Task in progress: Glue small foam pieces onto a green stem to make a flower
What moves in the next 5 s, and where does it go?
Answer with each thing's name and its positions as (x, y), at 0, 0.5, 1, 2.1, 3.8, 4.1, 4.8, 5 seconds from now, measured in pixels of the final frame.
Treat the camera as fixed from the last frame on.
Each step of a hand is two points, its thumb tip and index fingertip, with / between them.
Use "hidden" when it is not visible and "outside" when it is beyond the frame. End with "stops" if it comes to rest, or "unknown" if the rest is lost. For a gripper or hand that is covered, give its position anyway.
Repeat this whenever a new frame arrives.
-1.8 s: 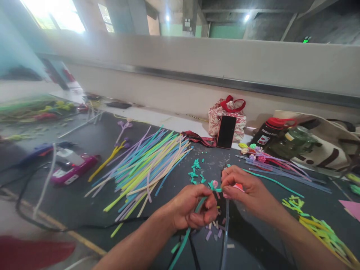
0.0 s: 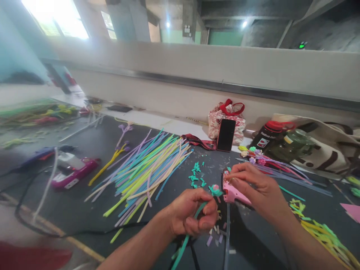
green pipe-cleaner stem with pink bud: (188, 235) (192, 231) (189, 234) (190, 207) (195, 210) (195, 210) (188, 213) (184, 222)
pink hot glue gun: (232, 194) (232, 194) (232, 194) (247, 183) hidden hidden hidden (246, 197)
left hand: (212, 199)/(206, 211) (211, 213)/(200, 232) (212, 204)/(208, 223) (200, 175)/(202, 179) (203, 179)/(201, 183) (203, 178)/(200, 183) (193, 170)/(195, 175) (192, 169)/(193, 171)
right hand: (232, 182)/(225, 183) (220, 223)/(207, 192) (227, 206)/(217, 187) (251, 193)/(242, 183) unknown

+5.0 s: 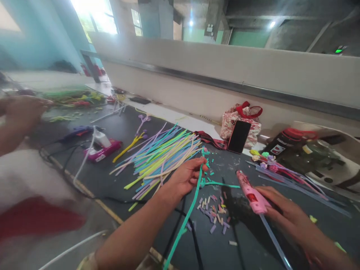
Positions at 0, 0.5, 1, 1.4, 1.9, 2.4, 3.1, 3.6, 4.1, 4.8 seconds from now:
green pipe-cleaner stem with pink bud: (192, 206) (191, 209) (197, 195) (200, 192) (197, 196) (193, 191) (210, 197) (212, 196) (209, 198) (190, 209)
pink hot glue gun: (253, 197) (235, 229) (237, 220) stops
green pipe-cleaner stem with pink bud: (231, 186) (231, 186) (227, 180) (255, 162) (242, 156) stops
small green foam piece: hidden hidden hidden hidden hidden hidden (217, 175) (216, 172) (220, 177) (230, 184)
left hand: (204, 161)/(205, 164) (204, 160)/(204, 163) (207, 163)/(208, 166) (208, 164)/(208, 169) (205, 162)/(207, 167) (207, 163)/(208, 169) (215, 171)/(212, 174) (216, 170)/(215, 176) (219, 175)/(216, 183) (221, 189)/(219, 195)
right hand: (262, 208)/(251, 191) (249, 235)/(232, 218) (229, 184)/(228, 186) (258, 169)/(257, 172) (238, 172)/(235, 174) (216, 173)/(214, 176) (222, 177)/(219, 175) (219, 174)/(218, 177) (224, 177)/(224, 182) (233, 181)/(238, 189)

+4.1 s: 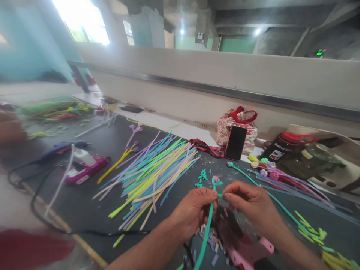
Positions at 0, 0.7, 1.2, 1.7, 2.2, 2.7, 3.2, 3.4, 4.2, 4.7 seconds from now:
green pipe-cleaner stem with pink bud: (209, 224) (186, 242) (183, 247) (171, 251) (171, 251) (172, 250) (174, 247) (190, 246) (210, 234) (201, 239)
small green foam piece: (220, 196) (232, 205) (232, 208) (232, 210) (231, 210) (230, 209) hidden hidden hidden hidden
left hand: (218, 194)/(215, 203) (222, 212)/(220, 220) (224, 216)/(222, 225) (224, 219)/(223, 228) (223, 218)/(223, 227) (223, 215)/(223, 224) (223, 210)/(222, 219) (225, 205)/(224, 214) (227, 208)/(227, 218) (228, 216)/(230, 231)
right hand: (224, 197)/(224, 202) (234, 201)/(241, 210) (234, 203)/(243, 213) (235, 206)/(244, 215) (232, 207)/(242, 216) (231, 206)/(242, 215) (235, 197)/(236, 207) (244, 187)/(239, 193) (237, 212)/(228, 191) (235, 222)/(223, 193)

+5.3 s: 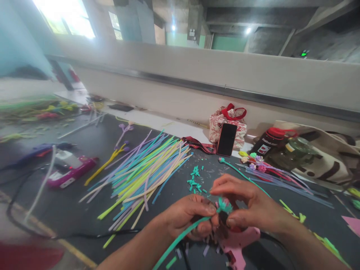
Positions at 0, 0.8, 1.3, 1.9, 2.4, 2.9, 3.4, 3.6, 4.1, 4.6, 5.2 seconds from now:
green pipe-cleaner stem with pink bud: (186, 232) (189, 232) (191, 232) (192, 229) (176, 225) (182, 228) (187, 224) (189, 221) (198, 218) (198, 215) (197, 213)
pink hot glue gun: (235, 243) (235, 243) (235, 243) (235, 243) (235, 243) (235, 243) (226, 240) (227, 232) (233, 222) (240, 210) (235, 212)
left hand: (215, 212)/(216, 225) (216, 208)/(217, 221) (217, 209)/(217, 221) (221, 206)/(214, 212) (204, 186)/(198, 193) (200, 182)/(199, 186) (203, 185)/(202, 189) (202, 184)/(201, 188) (203, 183)/(199, 188) stops
right hand: (227, 224)/(212, 197) (226, 221)/(214, 192) (224, 207)/(219, 205) (235, 191)/(226, 184) (230, 187)/(225, 184) (245, 267)/(233, 226) (254, 241)/(228, 223) (249, 234)/(228, 221) unknown

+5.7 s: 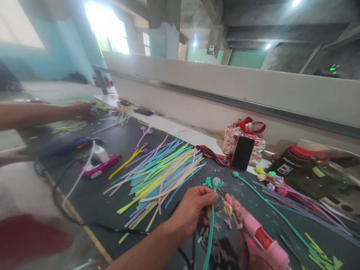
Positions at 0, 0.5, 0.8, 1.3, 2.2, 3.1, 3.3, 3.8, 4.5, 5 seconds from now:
green pipe-cleaner stem with pink bud: (211, 227) (212, 227) (211, 227) (204, 229) (194, 226) (211, 231) (212, 230) (211, 230) (200, 240) (173, 251)
pink hot glue gun: (255, 233) (257, 232) (256, 232) (263, 233) (250, 229) stops
small green foam piece: hidden hidden hidden hidden hidden (223, 193) (220, 189) (221, 197) (235, 200) (236, 216)
left hand: (220, 196)/(214, 202) (219, 195)/(214, 203) (220, 195)/(214, 202) (214, 188)/(211, 194) (205, 180)/(205, 185) (218, 191)/(214, 198) (217, 190)/(214, 198) (219, 196)/(215, 204) (226, 210)/(224, 216) (229, 226)/(224, 228)
right hand: (221, 192)/(217, 194) (222, 196)/(218, 192) (219, 194)/(216, 189) (253, 241)/(246, 224) (208, 197)/(206, 198) (224, 191)/(225, 191) (222, 189)/(223, 193) (221, 197)/(222, 202) (241, 199)/(242, 207) (240, 212)/(240, 220)

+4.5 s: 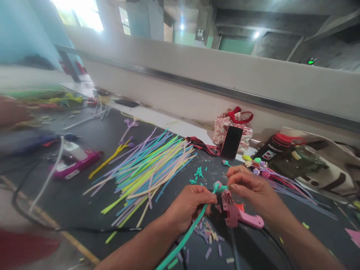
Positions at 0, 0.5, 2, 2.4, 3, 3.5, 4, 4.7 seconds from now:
green pipe-cleaner stem with pink bud: (191, 229) (164, 243) (162, 238) (184, 229) (196, 208) (197, 210) (199, 214) (197, 218)
small green foam piece: (224, 187) (225, 202) (223, 198) hidden hidden hidden hidden hidden
left hand: (216, 198)/(214, 203) (219, 212)/(214, 214) (218, 207)/(218, 213) (216, 196)/(217, 203) (208, 185)/(212, 192) (210, 187)/(213, 193) (210, 187)/(205, 192) (211, 189)/(204, 194)
right hand: (230, 186)/(231, 193) (229, 198)/(229, 206) (227, 197)/(226, 200) (241, 186)/(235, 185) (233, 191)/(227, 191) (228, 183)/(229, 188) (237, 209)/(240, 227) (225, 212)/(224, 220)

